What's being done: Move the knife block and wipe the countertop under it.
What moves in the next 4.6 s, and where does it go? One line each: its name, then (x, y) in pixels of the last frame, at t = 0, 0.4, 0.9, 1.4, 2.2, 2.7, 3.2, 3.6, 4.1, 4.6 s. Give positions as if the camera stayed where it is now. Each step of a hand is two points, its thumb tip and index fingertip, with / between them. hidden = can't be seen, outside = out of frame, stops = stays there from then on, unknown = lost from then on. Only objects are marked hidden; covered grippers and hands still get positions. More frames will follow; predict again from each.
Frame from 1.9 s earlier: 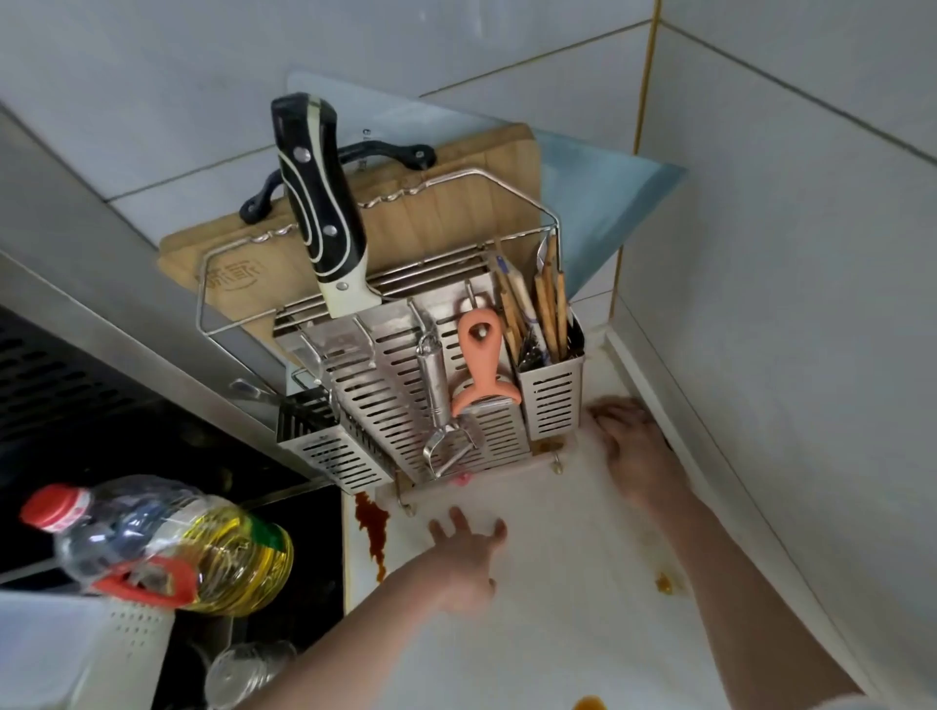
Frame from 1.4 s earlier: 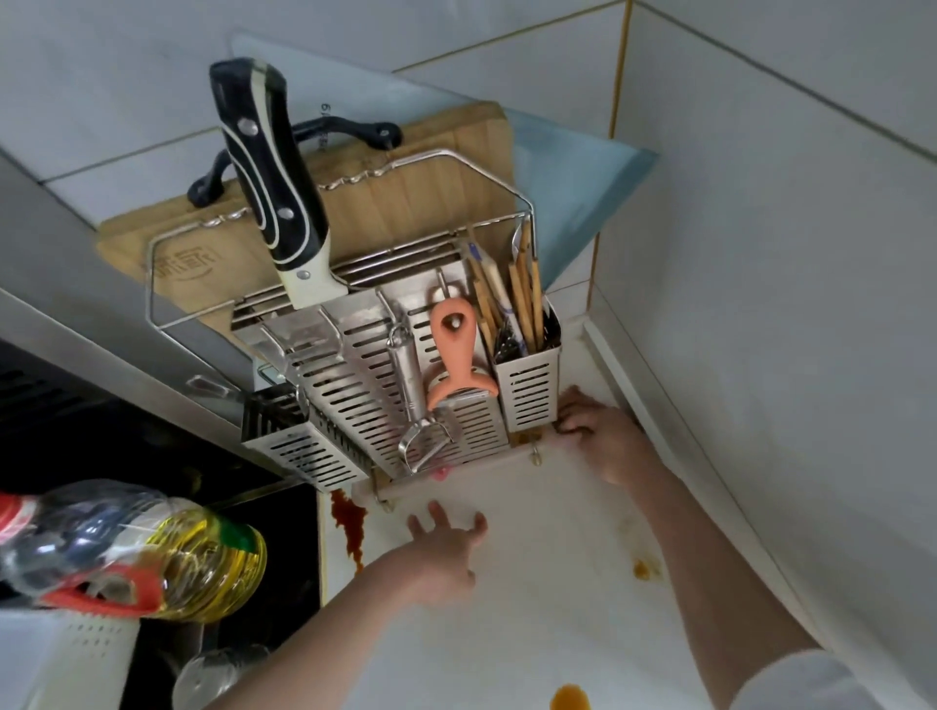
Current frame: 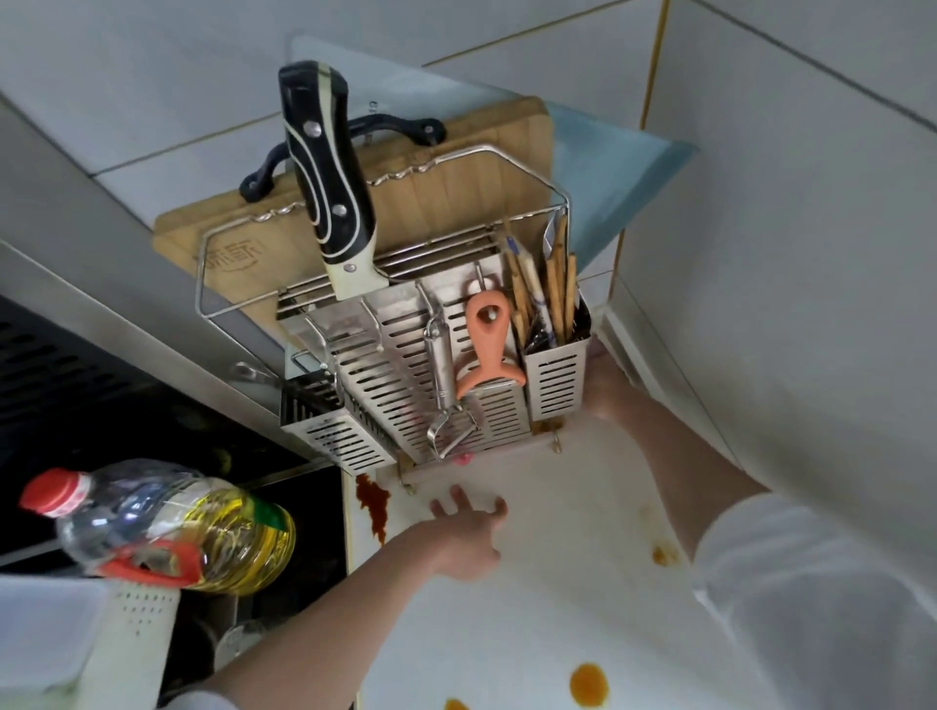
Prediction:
stained pink wiping cloth: (597, 351) (619, 450) (623, 464) (628, 479) (595, 572) (558, 625) (511, 585) (551, 637) outside outside
left hand: (489, 544)/(495, 500) (485, 546)/(499, 498) (481, 541)/(493, 505) (486, 546)/(495, 498) (480, 539)/(489, 499) (480, 539)/(486, 496) (456, 536)/(474, 495) (480, 539)/(485, 495) (494, 561)/(491, 493) (474, 611)/(498, 557)
right hand: (568, 370)/(550, 383) (622, 484)/(598, 478) (565, 370)/(562, 369) (627, 516)/(605, 506) (616, 620)/(585, 600) (557, 678)/(551, 665) (520, 623)/(505, 619) unknown

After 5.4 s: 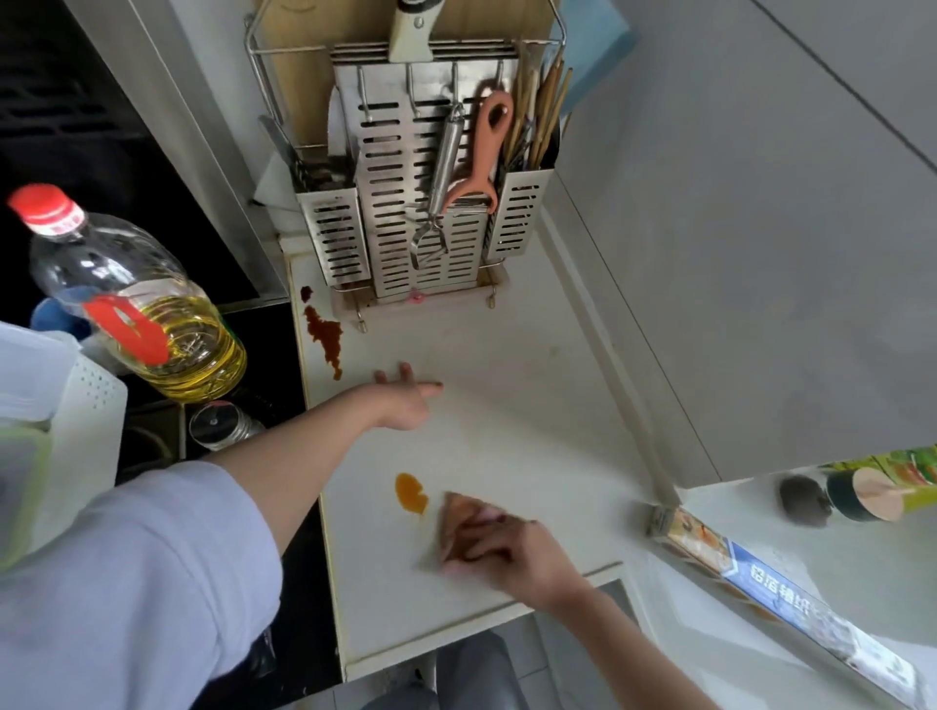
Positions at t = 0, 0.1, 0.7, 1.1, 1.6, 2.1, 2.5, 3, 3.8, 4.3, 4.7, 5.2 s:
stained pink wiping cloth: (471, 530) (548, 457) (488, 432) (546, 398) (510, 369) (403, 350) (399, 357) (380, 415) (563, 472) (558, 501) (556, 420) (389, 429)
left hand: (408, 400)/(432, 383) (404, 403)/(433, 383) (399, 399)/(435, 384) (383, 393)/(399, 367) (358, 441)/(373, 399) (329, 437)/(371, 394) (323, 439)/(369, 394) (307, 452)/(319, 409) (327, 448)/(326, 416) (338, 444)/(325, 415) (325, 442)/(328, 414) (347, 405)/(337, 404)
right hand: (470, 559)/(461, 562) (541, 478)/(533, 476) (471, 454)/(465, 439) (528, 405)/(523, 390) (482, 377)/(481, 364) (392, 376)/(382, 368) (394, 388)/(382, 376) (370, 453)/(354, 441) (534, 494)/(527, 469) (531, 530)/(529, 515) (539, 433)/(525, 425) (423, 407)/(402, 384)

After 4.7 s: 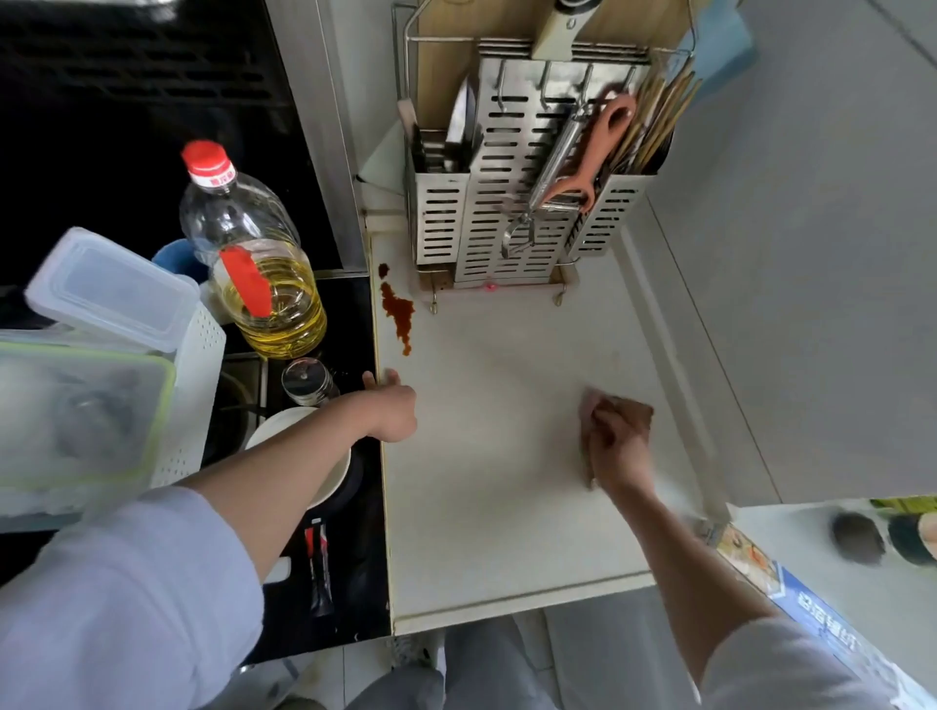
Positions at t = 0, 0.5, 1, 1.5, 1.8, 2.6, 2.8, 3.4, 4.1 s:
steel knife rack with cutting boards and utensils: (534, 121) (534, 121) (524, 136) (538, 135) (553, 142) (601, 165) stops
stained pink wiping cloth: (615, 423) (455, 408) (466, 415) (466, 415) (466, 415) (466, 415) (466, 415) (414, 331) (406, 289)
left hand: (394, 412)/(395, 387) (420, 381)/(406, 379) (482, 209)/(400, 130) (496, 218)/(404, 119) (511, 234)/(421, 138) (562, 308)/(488, 214) (496, 366)/(484, 355) (414, 369)/(416, 311) (417, 327)/(420, 286)
right hand: (596, 434)/(583, 424) (488, 393)/(470, 369) (563, 212)/(540, 245) (551, 204)/(539, 214) (576, 201)/(560, 216) (627, 224)/(597, 245) (574, 316)/(566, 320) (510, 401)/(549, 348) (501, 412)/(543, 350)

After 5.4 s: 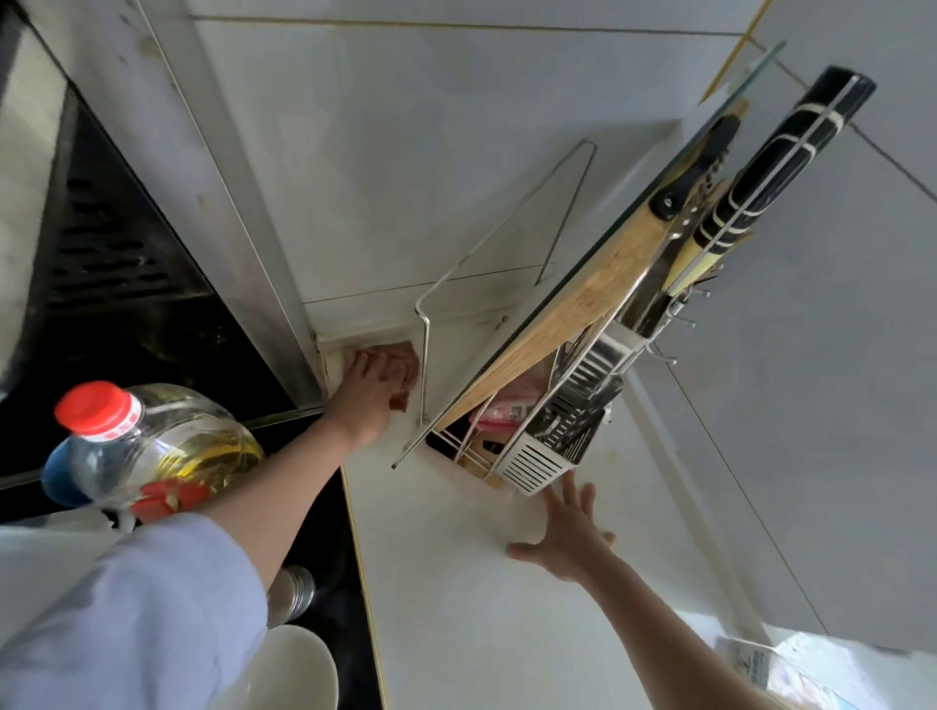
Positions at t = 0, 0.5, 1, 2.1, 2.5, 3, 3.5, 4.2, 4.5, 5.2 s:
stained pink wiping cloth: (385, 367) (416, 367) (409, 356) (397, 502) (405, 537) (422, 602) (437, 697) outside outside (387, 497)
left hand: (387, 408)/(407, 366) (406, 405)/(427, 358) (410, 393)/(421, 347) (402, 535)/(409, 483) (421, 590)/(423, 516) (432, 643)/(444, 593) outside/(445, 709) outside (474, 708)/(440, 666) (406, 537)/(394, 520)
right hand: (506, 553)/(538, 468) (507, 554)/(540, 478) (507, 552)/(543, 477) (508, 552)/(540, 471) (527, 647)/(540, 541) (539, 656)/(555, 568) outside/(581, 626) outside/(589, 640) (542, 681)/(548, 590) (524, 610)/(536, 546)

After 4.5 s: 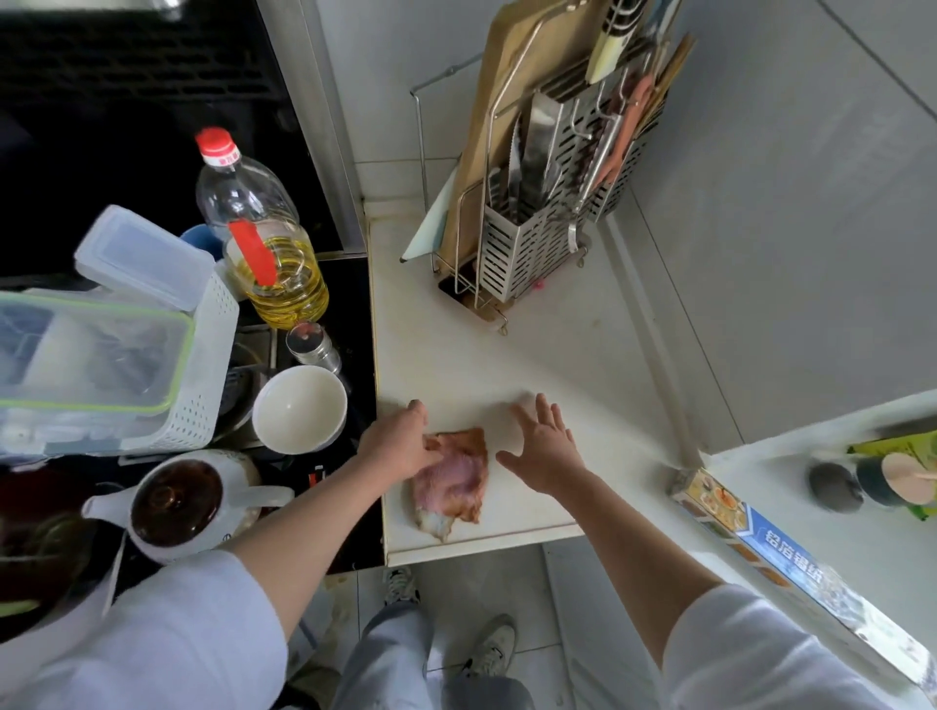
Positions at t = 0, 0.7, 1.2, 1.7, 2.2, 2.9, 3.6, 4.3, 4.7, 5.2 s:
stained pink wiping cloth: (449, 477) (399, 301) (398, 253) (400, 236) (403, 222) (398, 228) (463, 233) (402, 233) (397, 243) (405, 278)
left hand: (443, 455)/(423, 428) (409, 332)/(403, 322) (413, 284)/(409, 250) (411, 251)/(404, 228) (417, 239)/(420, 217) (404, 251)/(404, 223) (456, 260)/(478, 235) (405, 256)/(415, 231) (397, 262)/(398, 233) (406, 304)/(425, 277)
right hand: (499, 452)/(517, 398) (494, 406)/(516, 372) (478, 369)/(520, 322) (479, 367)/(519, 323) (479, 366)/(520, 324) (478, 368)/(520, 331) (477, 369)/(519, 338) (479, 367)/(521, 321) stops

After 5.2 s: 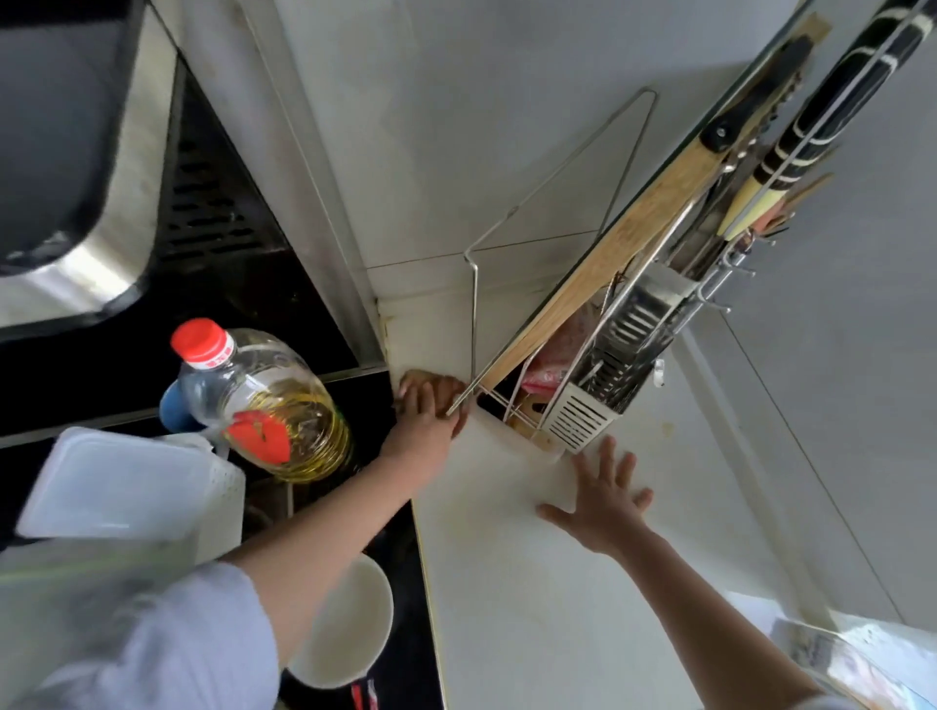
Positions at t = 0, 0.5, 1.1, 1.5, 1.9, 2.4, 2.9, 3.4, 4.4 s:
stained pink wiping cloth: (433, 394) (430, 409) (505, 514) (498, 461) (515, 487) (465, 509) (485, 600) (561, 609) (710, 602)
left hand: (438, 428)/(456, 388) (442, 444)/(443, 399) (413, 469)/(441, 436) (406, 464)/(429, 427) (407, 454)/(430, 419) (418, 457)/(425, 431) (430, 495)/(431, 430) (432, 501)/(434, 431) (470, 521)/(430, 429)
right hand: (536, 508)/(576, 441) (545, 515)/(577, 450) (477, 559)/(466, 512) (459, 477)/(471, 431) (488, 518)/(481, 474) (448, 547)/(433, 511) (483, 655)/(465, 621) (546, 663)/(535, 637) (655, 626)/(670, 595)

